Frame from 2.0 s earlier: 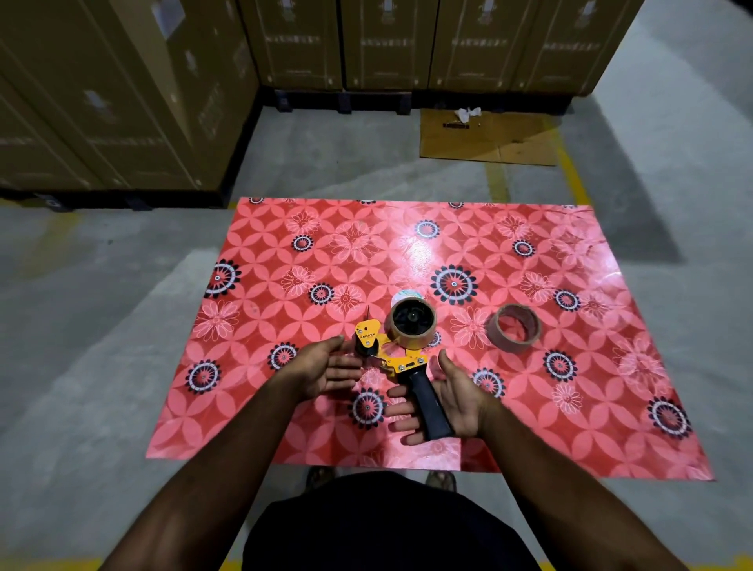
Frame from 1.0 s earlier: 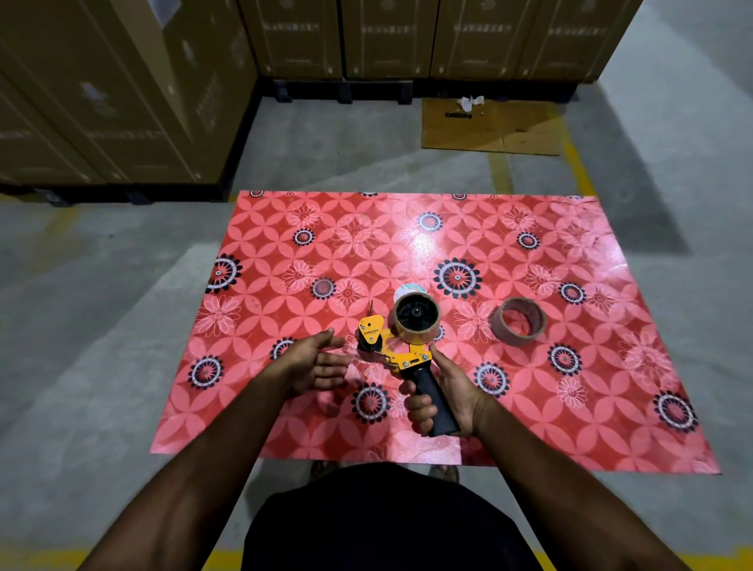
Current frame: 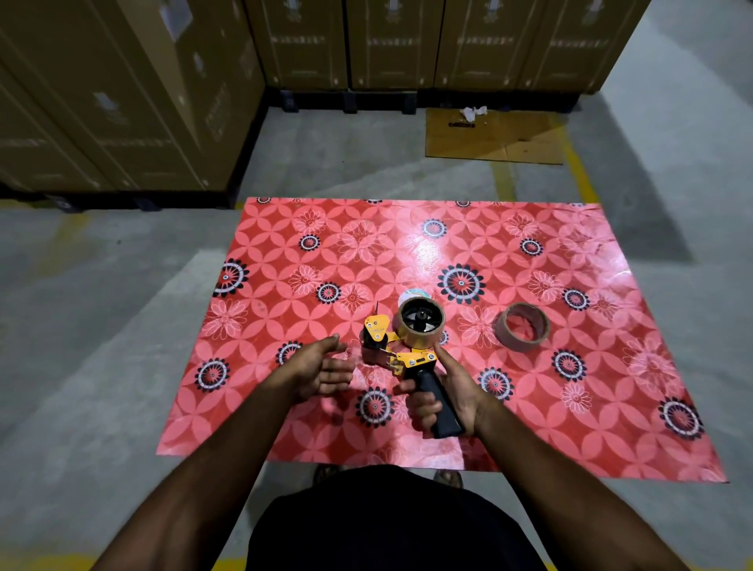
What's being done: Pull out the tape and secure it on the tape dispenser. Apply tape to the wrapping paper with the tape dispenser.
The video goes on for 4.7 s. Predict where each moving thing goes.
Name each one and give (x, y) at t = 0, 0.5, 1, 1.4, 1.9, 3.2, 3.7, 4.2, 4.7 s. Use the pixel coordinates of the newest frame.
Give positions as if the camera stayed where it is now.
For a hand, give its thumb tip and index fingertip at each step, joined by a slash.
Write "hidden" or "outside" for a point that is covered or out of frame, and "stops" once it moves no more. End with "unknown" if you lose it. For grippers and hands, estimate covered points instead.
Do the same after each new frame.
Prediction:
yellow and black tape dispenser: (414, 357) (408, 336) (410, 337) (409, 337) (416, 335) (410, 329) (376, 305) (319, 312) (306, 315)
left hand: (338, 337)/(349, 350) (332, 319)/(350, 330) (348, 331)/(348, 336) (341, 341)/(345, 342) (334, 337)/(338, 338) (302, 327)/(302, 316) (288, 321)/(286, 314) (262, 336)/(254, 330) (263, 347)/(264, 326)
right hand: (428, 344)/(399, 391) (421, 323)/(412, 368) (423, 323)/(416, 369) (424, 322)/(420, 371) (429, 321)/(427, 370) (422, 313)/(430, 359) (386, 303)/(409, 333) (329, 320)/(363, 331) (315, 322)/(347, 336)

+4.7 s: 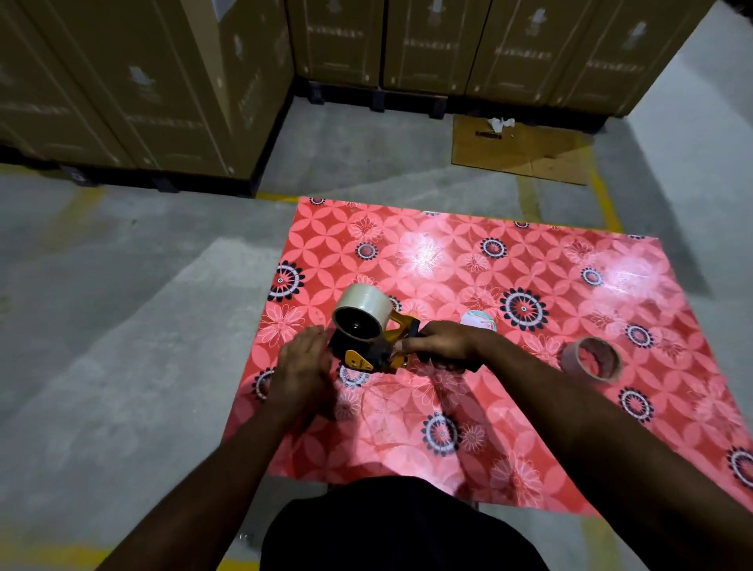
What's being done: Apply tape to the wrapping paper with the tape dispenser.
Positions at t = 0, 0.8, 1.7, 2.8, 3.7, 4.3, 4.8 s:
yellow and black tape dispenser: (386, 336) (385, 338) (381, 336) (381, 345) (424, 358) (450, 362) (467, 366)
left hand: (324, 360)/(324, 337) (333, 366)/(327, 339) (341, 371)/(331, 334) (382, 398)/(356, 365) (425, 414)/(404, 374) (455, 428)/(420, 390) (458, 428)/(435, 376)
right hand: (396, 344)/(427, 361) (404, 362)/(409, 315) (394, 352)/(401, 308) (401, 364)/(407, 318) (447, 376)/(451, 331) (476, 381)/(476, 334) (492, 384)/(497, 339)

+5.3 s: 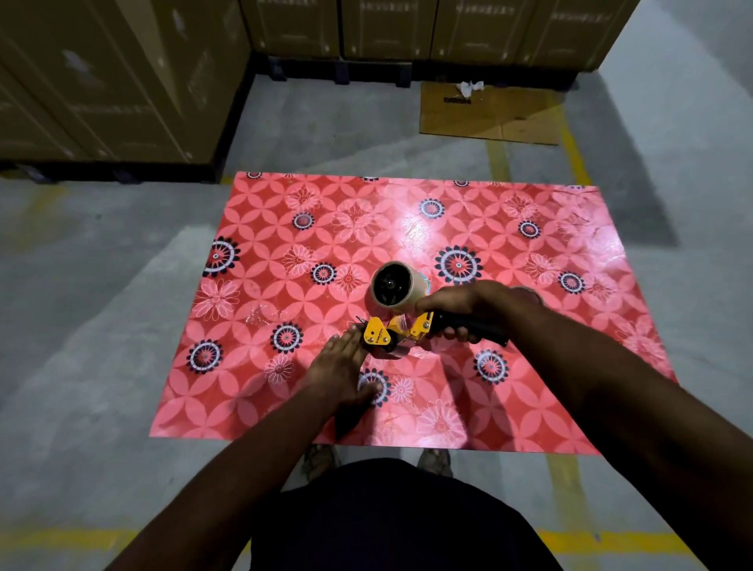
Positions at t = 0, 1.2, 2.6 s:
yellow and black tape dispenser: (409, 319) (394, 298) (427, 316)
left hand: (382, 381)/(367, 332) (385, 390)/(375, 348) (388, 362)/(378, 321)
right hand: (415, 317)/(435, 333) (398, 299)/(407, 310) (436, 307)/(444, 339)

